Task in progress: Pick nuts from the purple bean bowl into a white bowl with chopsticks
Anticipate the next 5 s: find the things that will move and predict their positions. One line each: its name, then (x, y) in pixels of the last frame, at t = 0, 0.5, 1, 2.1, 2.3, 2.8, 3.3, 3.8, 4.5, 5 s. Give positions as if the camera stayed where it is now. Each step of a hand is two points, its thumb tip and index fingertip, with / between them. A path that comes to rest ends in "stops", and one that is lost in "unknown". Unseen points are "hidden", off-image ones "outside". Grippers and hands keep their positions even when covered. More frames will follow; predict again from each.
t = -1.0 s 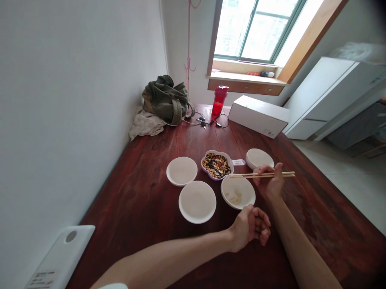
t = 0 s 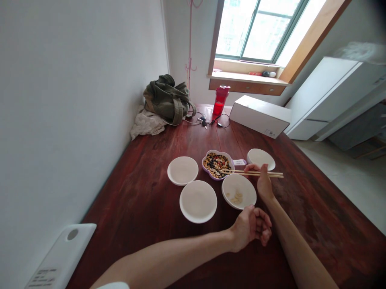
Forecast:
wooden chopsticks: (252, 173) (252, 172) (252, 173) (263, 175) (261, 175) (255, 172) (249, 171) (246, 172) (261, 174) (255, 172)
left hand: (252, 204)/(268, 225) (252, 204)/(269, 225) (253, 204)/(268, 225) (253, 203)/(269, 225) (253, 204)/(268, 225) (258, 207)/(269, 227) (275, 224)/(260, 238) (281, 228)/(262, 248) (282, 231)/(266, 250) (280, 229)/(264, 247)
right hand: (266, 164)/(246, 173) (265, 163)/(248, 172) (264, 162)/(248, 171) (285, 164)/(263, 175) (283, 164)/(260, 175) (274, 162)/(253, 172) (265, 160)/(246, 171) (261, 161)/(244, 171) (278, 161)/(265, 174) (269, 164)/(253, 170)

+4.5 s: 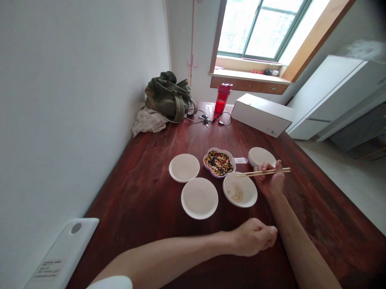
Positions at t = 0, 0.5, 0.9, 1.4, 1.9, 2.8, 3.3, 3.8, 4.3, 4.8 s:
wooden chopsticks: (262, 173) (256, 170) (247, 173) stops
empty white bowl: (200, 198) (200, 198) (200, 198) (200, 198) (200, 198) (200, 198) (200, 198) (188, 197) (186, 187) (186, 184)
empty white bowl: (184, 168) (184, 168) (184, 168) (184, 168) (184, 168) (184, 168) (184, 168) (184, 168) (186, 158) (187, 155)
left hand: (282, 228)/(266, 246) (281, 226)/(264, 243) (280, 226)/(265, 243) (278, 225)/(266, 243) (273, 219)/(264, 240) (232, 205)/(227, 215) (192, 231)/(189, 235) (179, 188)/(175, 165) (179, 178)/(177, 157) unknown
right hand: (279, 159)/(266, 172) (271, 162)/(255, 168) (249, 165)/(239, 171) (247, 164)/(238, 172) stops

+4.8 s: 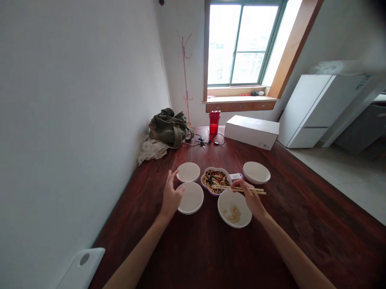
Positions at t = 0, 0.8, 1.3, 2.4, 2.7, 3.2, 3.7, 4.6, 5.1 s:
wooden chopsticks: (239, 189) (238, 191) (238, 191) (252, 191) (244, 187) (242, 187) (239, 187) (241, 187) (249, 191)
right hand: (240, 180)/(233, 189) (237, 182)/(232, 191) (238, 182)/(233, 191) (259, 175)/(253, 191) (255, 175)/(243, 186) (249, 177)/(238, 185) (247, 176)/(236, 186) (247, 176)/(242, 186) (258, 175)/(251, 191)

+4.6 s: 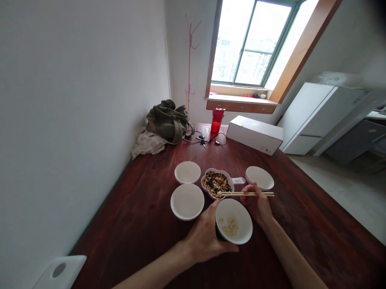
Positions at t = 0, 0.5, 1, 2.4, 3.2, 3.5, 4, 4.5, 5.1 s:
wooden chopsticks: (245, 193) (254, 199) (251, 191) (250, 192) (246, 192) (245, 192) (248, 193) (257, 198) (257, 194)
right hand: (252, 183)/(246, 192) (265, 182)/(256, 199) (261, 182)/(248, 190) (260, 182)/(248, 189) (254, 182)/(241, 190) (252, 182)/(241, 190) (257, 182)/(246, 190) (268, 182)/(258, 196) (266, 186)/(248, 189)

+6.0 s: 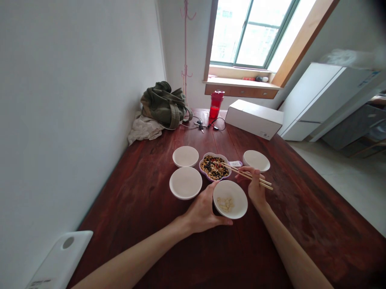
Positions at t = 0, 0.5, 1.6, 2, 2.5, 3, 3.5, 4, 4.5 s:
right hand: (257, 170)/(239, 171) (261, 170)/(240, 171) (252, 175)/(239, 178) (252, 171)/(239, 176) (247, 169)/(238, 174) (248, 169)/(238, 173) (252, 168)/(241, 173) (262, 166)/(253, 175) (265, 166)/(254, 178)

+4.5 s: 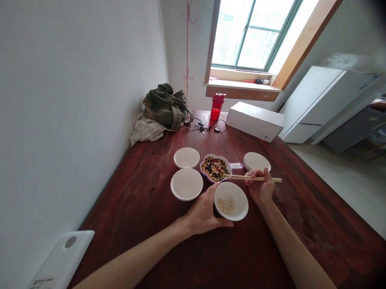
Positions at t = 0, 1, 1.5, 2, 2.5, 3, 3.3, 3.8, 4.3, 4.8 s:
wooden chopsticks: (253, 178) (245, 179) (244, 178) (250, 179) (249, 180) (242, 176) (240, 177) (238, 177) (243, 177) (249, 185)
right hand: (266, 168)/(254, 179) (252, 171)/(239, 179) (254, 169)/(239, 177) (265, 167)/(252, 179) (265, 166)/(250, 180) (254, 167)/(240, 176) (251, 168)/(237, 177) (248, 169)/(235, 176) (255, 167)/(243, 177) (262, 168)/(252, 185)

